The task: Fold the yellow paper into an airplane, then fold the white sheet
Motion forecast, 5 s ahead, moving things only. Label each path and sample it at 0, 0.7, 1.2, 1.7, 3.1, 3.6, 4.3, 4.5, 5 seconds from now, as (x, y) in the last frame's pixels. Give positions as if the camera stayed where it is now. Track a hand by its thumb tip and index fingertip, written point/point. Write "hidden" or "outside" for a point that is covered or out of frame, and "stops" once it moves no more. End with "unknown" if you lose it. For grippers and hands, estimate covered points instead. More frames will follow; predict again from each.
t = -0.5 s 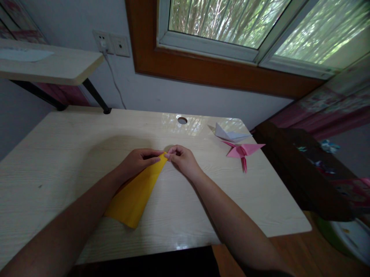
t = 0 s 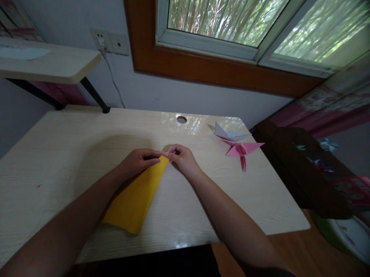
yellow paper airplane: (137, 199) (138, 191) (136, 193) (134, 193) (133, 194) (132, 195) (131, 202) (133, 205) (130, 207)
left hand: (160, 161)/(164, 156) (158, 153)/(160, 149) (158, 154)/(160, 150) (158, 155)/(159, 150) (158, 155)/(159, 151) (159, 156)/(160, 152) (161, 153)/(159, 154) (160, 155)/(158, 155) (159, 155)/(155, 153)
right hand: (163, 153)/(168, 155) (166, 152)/(166, 156) (165, 153)/(166, 157) (164, 154)/(164, 157) (164, 156)/(166, 158) (165, 155)/(167, 158) (163, 159)/(165, 162) stops

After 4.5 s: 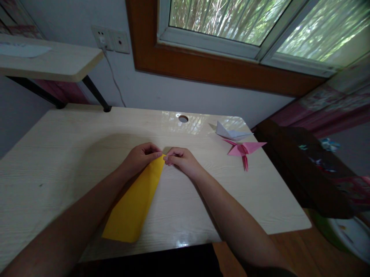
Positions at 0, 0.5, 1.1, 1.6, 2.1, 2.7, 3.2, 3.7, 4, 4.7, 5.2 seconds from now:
yellow paper airplane: (135, 204) (133, 206) (139, 198) (138, 196) (138, 200) (144, 186) (158, 169) (161, 165) (161, 167) (159, 169) (166, 164)
left hand: (162, 154)/(160, 154) (162, 154)/(157, 152) (164, 160)/(163, 156) (163, 157)/(161, 160) (164, 160)/(161, 165) (161, 159)/(158, 164) (160, 156)/(157, 160) (160, 153)/(158, 151) (160, 156)/(156, 155) (162, 156)/(160, 159) (160, 156)/(157, 159)
right hand: (165, 159)/(167, 161) (164, 157)/(166, 162) (168, 154)/(170, 158) (167, 152)/(167, 157) (165, 153)/(168, 160) (176, 145)/(177, 151) (189, 136)/(186, 143) (194, 135)/(191, 140) (193, 135)/(190, 140) (190, 136)/(188, 142) (200, 133)/(195, 140)

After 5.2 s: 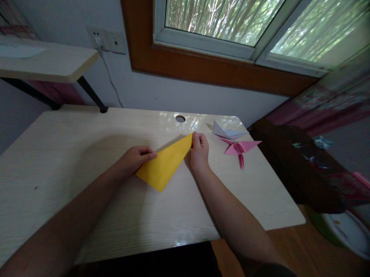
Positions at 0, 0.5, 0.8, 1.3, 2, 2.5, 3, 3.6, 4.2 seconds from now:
yellow paper airplane: (164, 164) (170, 161) (163, 174) (162, 175) (166, 184) (165, 182) (174, 190) (168, 158) (175, 151)
left hand: (157, 156)/(154, 160) (153, 152)/(150, 153) (161, 156)/(163, 155) (162, 158)/(159, 161) (162, 160)/(160, 163) (161, 156)/(159, 158) (158, 151)/(156, 153) (138, 140)/(141, 133) (149, 157)/(152, 149)
right hand: (197, 133)/(192, 140) (204, 131)/(199, 138) (186, 134)/(184, 141) (177, 138)/(175, 142) (169, 143)/(171, 150) (169, 145)/(170, 150) (161, 154)/(163, 159) (181, 156)/(178, 149) (189, 146)/(189, 139)

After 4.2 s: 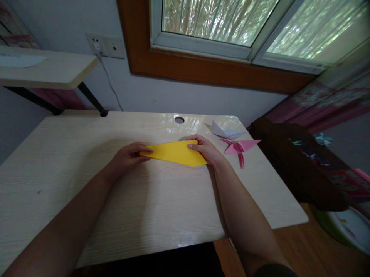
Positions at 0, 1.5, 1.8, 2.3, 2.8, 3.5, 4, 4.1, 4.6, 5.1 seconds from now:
yellow paper airplane: (175, 152) (171, 144) (174, 147) (175, 145) (174, 145) (172, 142) (171, 138) (172, 141) (169, 150) (169, 156)
left hand: (149, 159)/(152, 151) (143, 144)/(143, 143) (148, 151)/(146, 149) (150, 154)/(145, 153) (147, 150)/(138, 150) (146, 148)/(147, 142) (151, 153)/(152, 146) (153, 156)/(154, 149) stops
right hand: (189, 147)/(188, 140) (190, 149)/(188, 139) (191, 141)/(188, 140) (194, 136)/(190, 136) (192, 137)/(193, 139) (194, 135)/(200, 129) (171, 149)/(168, 146) (169, 152)/(166, 149) (165, 155)/(163, 153) (163, 157)/(165, 151)

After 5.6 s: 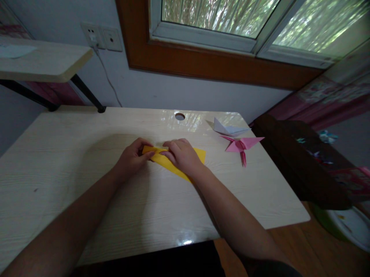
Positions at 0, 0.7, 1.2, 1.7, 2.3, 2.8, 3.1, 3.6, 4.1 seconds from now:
yellow paper airplane: (171, 162) (170, 153) (177, 143) (175, 141) (171, 141) (170, 141) (170, 142) (171, 141) (170, 138)
left hand: (154, 153)/(151, 147) (147, 146)/(143, 141) (153, 153)/(149, 151) (154, 158)/(158, 159) (152, 164)/(163, 169) (147, 165)/(162, 172) (147, 165)/(162, 172) (158, 165)/(167, 158) (156, 164)/(165, 156)
right hand: (162, 154)/(163, 147) (181, 142)/(179, 138) (166, 154)/(158, 151) (168, 152)/(163, 152) (164, 155)/(167, 149) (170, 147)/(172, 142) (173, 143)/(176, 140) (174, 145)/(176, 145) (166, 152)/(163, 140)

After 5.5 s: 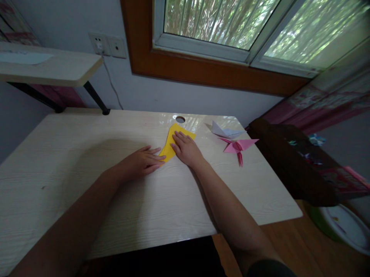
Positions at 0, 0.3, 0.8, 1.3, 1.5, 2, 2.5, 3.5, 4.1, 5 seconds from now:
yellow paper airplane: (171, 143) (172, 144) (171, 144) (171, 144) (171, 144) (173, 141) (172, 139) (166, 136) (162, 130) (149, 138)
left hand: (158, 166)/(166, 165) (158, 168)/(163, 170) (156, 170)/(162, 170) (156, 169)/(161, 171) (156, 168)/(160, 171) (159, 162)/(164, 159) (156, 156)/(160, 150) (151, 154)/(145, 155) (145, 144)/(147, 142) (160, 164)/(163, 162)
right hand: (173, 144)/(173, 135) (178, 141)/(180, 132) (179, 141)/(181, 132) unknown

